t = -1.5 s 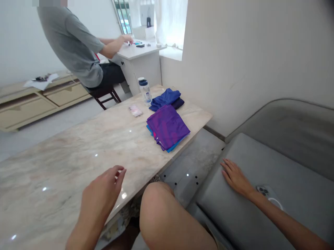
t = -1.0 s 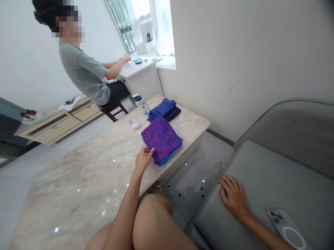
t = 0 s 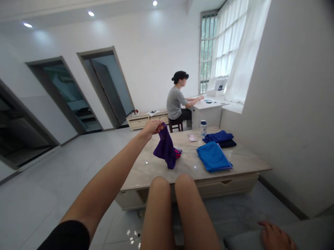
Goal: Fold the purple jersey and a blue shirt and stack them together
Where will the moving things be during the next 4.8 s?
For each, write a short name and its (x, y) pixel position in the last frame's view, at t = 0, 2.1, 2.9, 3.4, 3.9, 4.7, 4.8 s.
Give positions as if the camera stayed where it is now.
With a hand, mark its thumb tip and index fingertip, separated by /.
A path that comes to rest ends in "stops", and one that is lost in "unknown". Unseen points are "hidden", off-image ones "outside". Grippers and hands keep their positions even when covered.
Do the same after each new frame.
purple jersey: (166, 147) (164, 149) (169, 152) (149, 162) (165, 163) (161, 155) (163, 156)
left hand: (166, 122)/(163, 124) (119, 131)/(116, 128) (168, 137)/(165, 135) (122, 141)/(117, 139) (165, 149)/(164, 144) (128, 140)/(126, 135) (123, 137)/(121, 136)
right hand: (260, 228)/(256, 224) (190, 117)/(189, 114) (171, 145)/(172, 134) (171, 145)/(171, 147) (165, 153)/(167, 140) (191, 120)/(192, 121) (192, 118)/(193, 118)

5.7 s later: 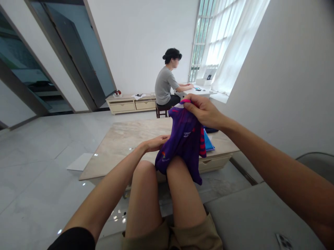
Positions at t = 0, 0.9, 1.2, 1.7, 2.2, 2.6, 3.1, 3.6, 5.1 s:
purple jersey: (183, 139) (163, 139) (158, 142) (155, 140) (153, 146) (151, 143) (151, 144) (149, 148) (151, 158)
left hand: (175, 143)/(179, 142) (146, 133)/(142, 128) (134, 131)/(133, 132) (114, 125)/(115, 127) (110, 135)/(106, 141) (124, 119)/(121, 118) (140, 147)/(139, 141) (123, 175)/(127, 165) (130, 165)/(133, 165)
right hand: (180, 103)/(183, 109) (189, 115)/(187, 119) (189, 117)/(186, 118) (190, 116)/(189, 117) (183, 120)/(185, 121) (165, 109)/(167, 109) (164, 146)/(162, 141) (180, 165)/(171, 160) unknown

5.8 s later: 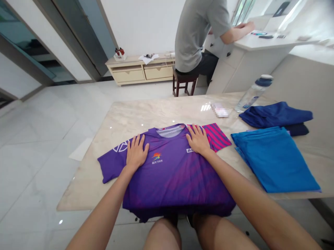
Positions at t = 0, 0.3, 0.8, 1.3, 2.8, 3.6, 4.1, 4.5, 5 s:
purple jersey: (170, 170) (169, 165) (166, 164) (165, 166) (168, 167) (167, 177) (165, 176) (166, 176) (171, 175)
left hand: (148, 145)/(144, 136) (139, 131)/(139, 127) (148, 161)/(145, 150) (144, 174)/(141, 161) (144, 188)/(141, 171) (147, 183)/(146, 169) (96, 175)/(90, 173) (101, 170)/(98, 174) (139, 154)/(136, 149)
right hand: (187, 135)/(188, 127) (183, 126)/(184, 119) (188, 164)/(188, 150) (216, 136)/(216, 134) (243, 138)/(245, 140) (205, 140)/(206, 140) (203, 156)/(197, 152) (222, 158)/(219, 155) (209, 148)/(206, 145)

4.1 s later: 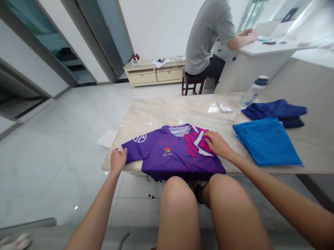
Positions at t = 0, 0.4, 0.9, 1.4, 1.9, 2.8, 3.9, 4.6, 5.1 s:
purple jersey: (176, 153) (177, 154) (181, 153) (181, 152) (184, 131) (182, 138) (183, 138) (179, 147) (186, 153)
left hand: (126, 149)/(120, 149) (130, 144)/(128, 147) (157, 136)/(155, 132) (161, 139)/(159, 138) (160, 99)/(157, 98) (160, 146)/(162, 148) (172, 160)/(174, 160) (227, 164)/(217, 156) (235, 167)/(230, 165)
right hand: (207, 138)/(202, 136) (223, 141)/(220, 140) (213, 133)/(210, 132) (201, 136)/(202, 134) (206, 91)/(206, 92) (212, 140)/(210, 143) (208, 153)/(209, 155) (226, 141)/(225, 143) (218, 137)/(222, 143)

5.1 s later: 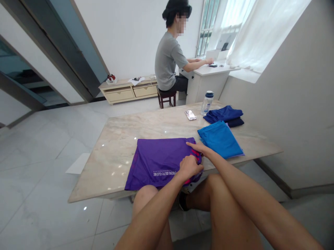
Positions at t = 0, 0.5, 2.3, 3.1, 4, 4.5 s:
purple jersey: (161, 163) (156, 162) (154, 165) (141, 148) (141, 148) (151, 164)
left hand: (199, 167)/(196, 167) (159, 164)/(160, 167) (145, 160)/(140, 164) (125, 149)/(125, 151) (122, 147)/(118, 153) (130, 159)/(127, 160)
right hand: (187, 143)/(192, 148) (169, 137)/(171, 140) (162, 159)/(169, 158) (159, 132)/(162, 136) (158, 133)/(158, 130) (168, 145)/(166, 145)

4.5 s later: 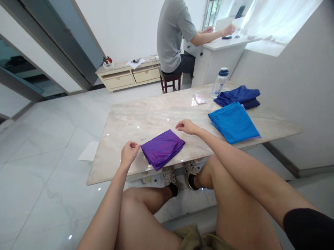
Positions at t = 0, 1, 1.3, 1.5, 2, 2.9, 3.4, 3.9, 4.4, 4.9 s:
left hand: (140, 144)/(137, 145) (159, 162)/(159, 163) (158, 163)/(159, 162) (158, 163)/(165, 161) (158, 164)/(165, 162) (157, 164)/(161, 164) (159, 164)/(159, 166) (153, 168)/(156, 168) (150, 176)/(151, 176) (150, 162)/(147, 164)
right hand: (178, 129)/(176, 129) (184, 143)/(180, 144) (183, 144)/(179, 144) (185, 146)/(180, 145) (185, 142)/(183, 143) (190, 144)/(190, 144) (193, 152)/(194, 152) (188, 150)/(186, 150) (186, 150)/(186, 149) (182, 146)/(183, 147)

